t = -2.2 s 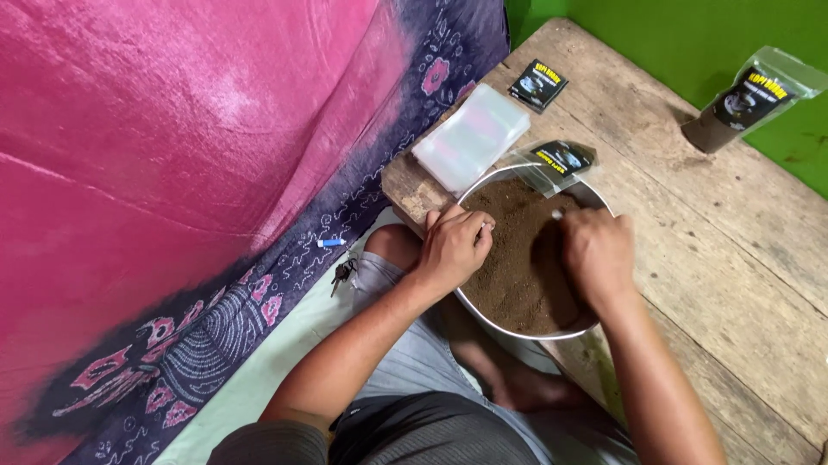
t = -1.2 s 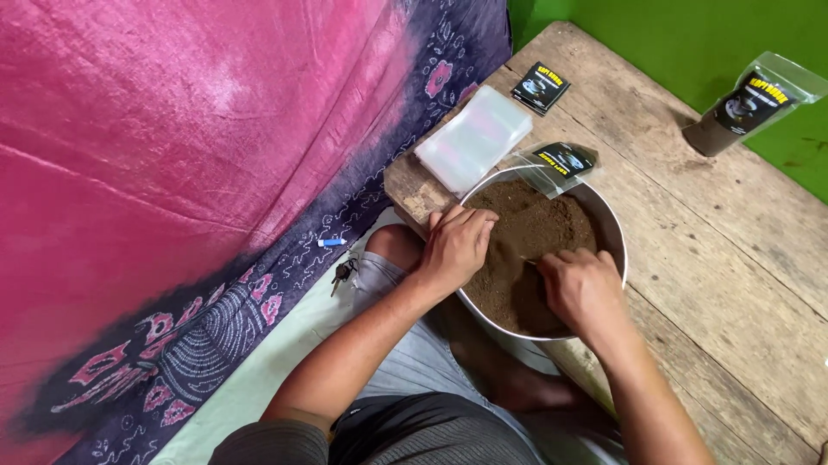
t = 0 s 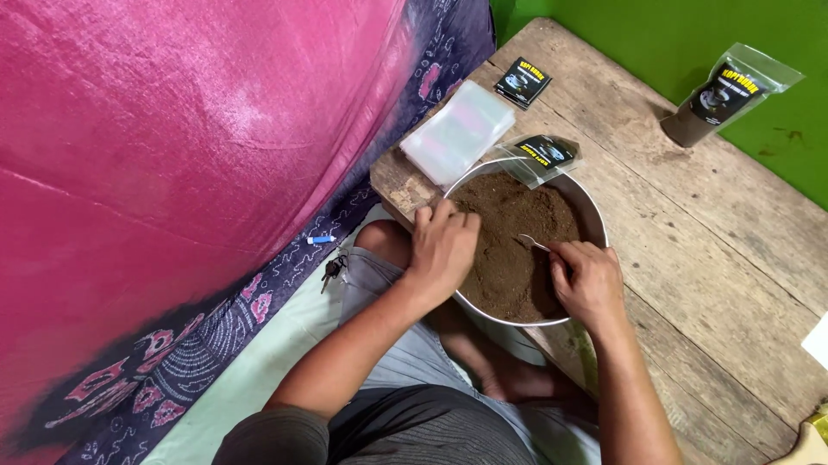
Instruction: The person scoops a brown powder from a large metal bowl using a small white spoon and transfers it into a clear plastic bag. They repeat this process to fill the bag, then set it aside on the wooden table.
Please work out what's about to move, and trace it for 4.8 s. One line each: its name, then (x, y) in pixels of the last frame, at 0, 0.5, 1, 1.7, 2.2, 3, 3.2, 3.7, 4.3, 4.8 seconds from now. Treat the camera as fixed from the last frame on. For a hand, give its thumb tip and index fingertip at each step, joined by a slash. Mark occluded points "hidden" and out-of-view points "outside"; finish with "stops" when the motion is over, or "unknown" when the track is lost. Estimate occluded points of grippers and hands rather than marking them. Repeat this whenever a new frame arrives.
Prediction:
small metal spoon: (537, 244) (536, 248) (535, 246) (525, 256) (516, 274) (543, 238) (549, 229) (527, 255) (503, 284) (522, 275)
left hand: (474, 235)/(475, 239) (482, 265)/(480, 268) (497, 234)/(498, 234) (479, 215)/(483, 211) stops
right hand: (554, 265)/(551, 256) (552, 264)/(550, 256) (551, 262)/(547, 252) (546, 279)/(547, 278) (530, 287)/(533, 290) (534, 249)/(540, 256) (549, 235)/(558, 238) (559, 241)/(561, 242) (529, 283)/(534, 279) (535, 276)/(549, 280)

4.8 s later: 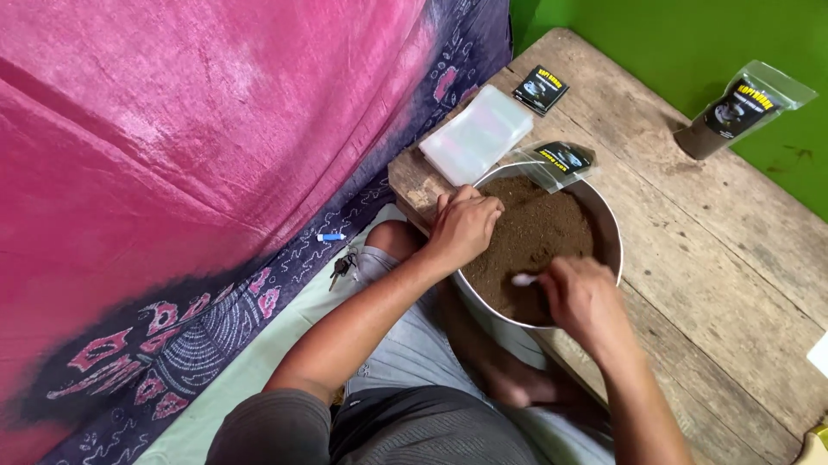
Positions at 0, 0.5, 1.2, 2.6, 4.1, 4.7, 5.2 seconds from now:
small metal spoon: (529, 279) (574, 227) (565, 228) (524, 292) (550, 276) (553, 236) (510, 292)
left hand: (494, 216)/(499, 215) (477, 234)/(477, 234) (484, 225)/(487, 220) (489, 218)/(492, 215) (502, 246)/(502, 251) (494, 222)/(497, 220) (493, 225)/(497, 219)
right hand: (543, 280)/(557, 285) (585, 226)/(597, 229) (578, 238)/(574, 241) (542, 293)/(550, 298) (571, 279)/(575, 292) (566, 247)/(568, 252) (527, 293)/(519, 287)

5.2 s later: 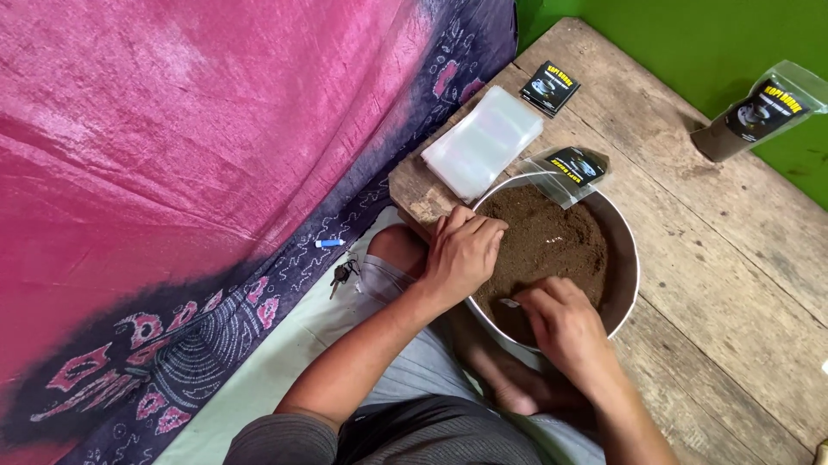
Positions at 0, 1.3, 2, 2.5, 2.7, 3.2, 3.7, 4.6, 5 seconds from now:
small metal spoon: (514, 304) (551, 274) (493, 307) (516, 312) (553, 271) (538, 291) (504, 311) (549, 237) (567, 247)
left hand: (498, 234)/(502, 228) (497, 234)/(503, 232) (488, 228)/(493, 230) (490, 265)/(486, 266) (479, 254)/(478, 253) (476, 254)/(473, 257) (489, 265)/(484, 267) (482, 239)/(479, 242) (481, 245)/(480, 247)
right hand: (531, 305)/(524, 298) (560, 280)/(573, 286) (506, 305)/(514, 300) (535, 304)/(533, 306) (563, 280)/(568, 284) (549, 297)/(556, 298) (522, 304)/(523, 301) (559, 247)/(562, 250) (575, 264)/(579, 267)

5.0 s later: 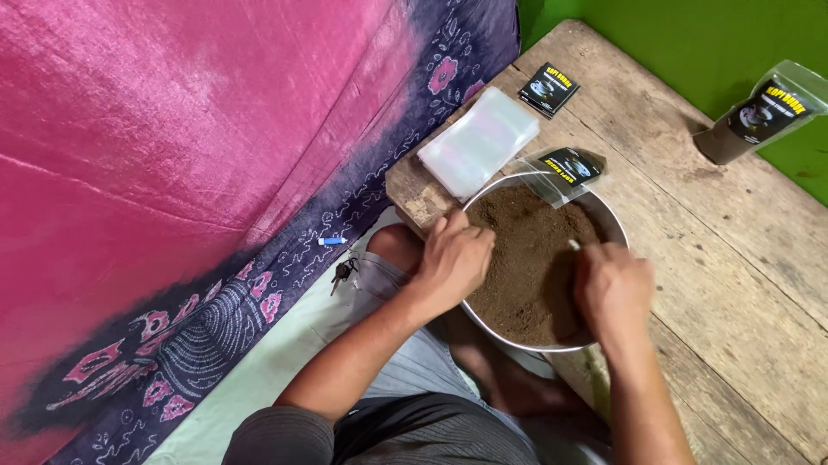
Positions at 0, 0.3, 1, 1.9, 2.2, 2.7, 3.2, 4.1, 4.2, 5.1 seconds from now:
small metal spoon: (576, 247) (579, 254) hidden (550, 245) (590, 244) (555, 271) (557, 273) (562, 273) (561, 272) hidden
left hand: (487, 243)/(486, 246) (488, 237)/(488, 239) (493, 229)/(495, 222) (490, 229)/(493, 225) (491, 231)/(492, 226) (498, 241)/(498, 245) (515, 226)/(519, 228) (481, 244)/(477, 255) (500, 267)/(498, 263) (497, 231)/(501, 225)
right hand: (583, 264)/(587, 267) (589, 269)/(594, 270) (547, 242)/(544, 243) (564, 255)/(567, 263) (598, 268)/(600, 268) (571, 280)/(577, 286) (570, 281)/(579, 290) (574, 283)/(580, 287) (573, 282)/(579, 288) (559, 289)/(556, 290)

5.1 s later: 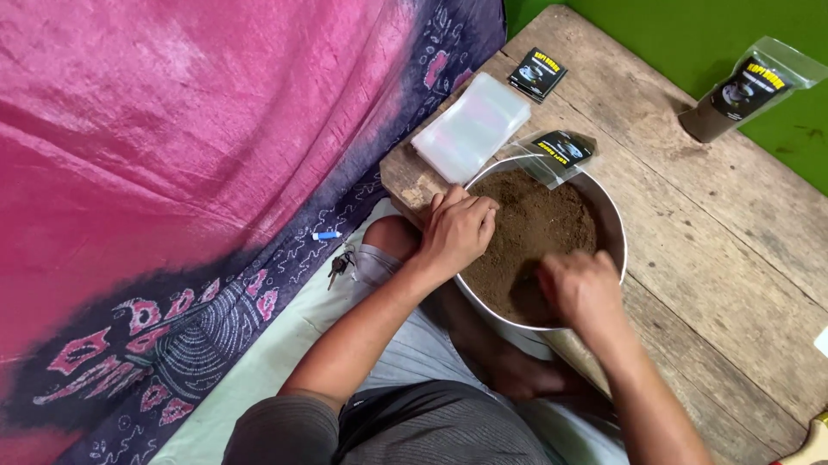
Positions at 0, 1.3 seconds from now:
right hand: (552, 270)/(550, 271) (546, 241)/(552, 247)

